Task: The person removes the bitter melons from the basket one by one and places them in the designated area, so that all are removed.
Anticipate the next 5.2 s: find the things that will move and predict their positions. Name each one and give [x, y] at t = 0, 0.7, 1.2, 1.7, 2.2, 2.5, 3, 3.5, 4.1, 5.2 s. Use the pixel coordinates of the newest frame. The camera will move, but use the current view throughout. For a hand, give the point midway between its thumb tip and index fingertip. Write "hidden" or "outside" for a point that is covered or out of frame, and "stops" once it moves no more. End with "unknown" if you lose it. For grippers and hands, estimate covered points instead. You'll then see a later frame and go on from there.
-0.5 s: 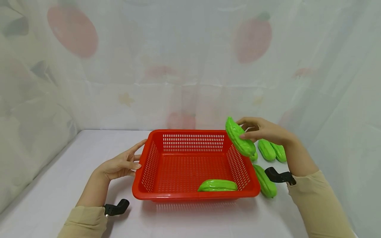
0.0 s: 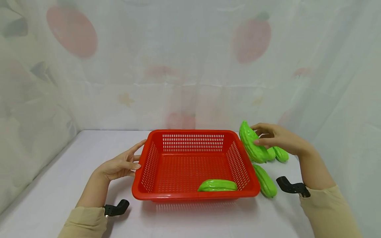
green bitter melon: [253, 143] [273, 155] [278, 157] [279, 161] [280, 165] [281, 168] [279, 173] stops
right hand: [248, 137] [270, 148] [276, 152] [277, 155] [278, 160] [278, 163] [276, 167] stops

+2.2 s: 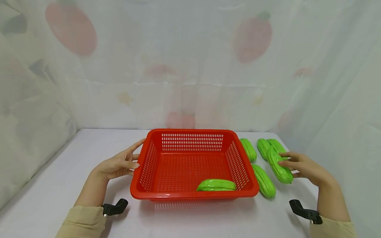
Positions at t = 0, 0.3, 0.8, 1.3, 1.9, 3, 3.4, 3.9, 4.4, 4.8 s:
green bitter melon: [279, 165] [280, 168] [278, 174] stops
right hand: [277, 160] [277, 163] [275, 167] [274, 169] [275, 168] [276, 168] [277, 159] [263, 150] [244, 149] [231, 152]

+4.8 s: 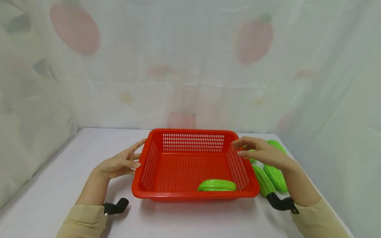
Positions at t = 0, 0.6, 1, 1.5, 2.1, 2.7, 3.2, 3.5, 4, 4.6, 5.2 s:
green bitter melon: [217, 186] [217, 186] [217, 186] [217, 186] [217, 186] [217, 186] [216, 185] [214, 183] [212, 179] [209, 173] [211, 167]
right hand: [231, 152] [214, 162] [209, 167] [205, 172] [205, 182] [208, 188] [208, 187] [205, 184] [203, 177] [202, 170] [204, 163]

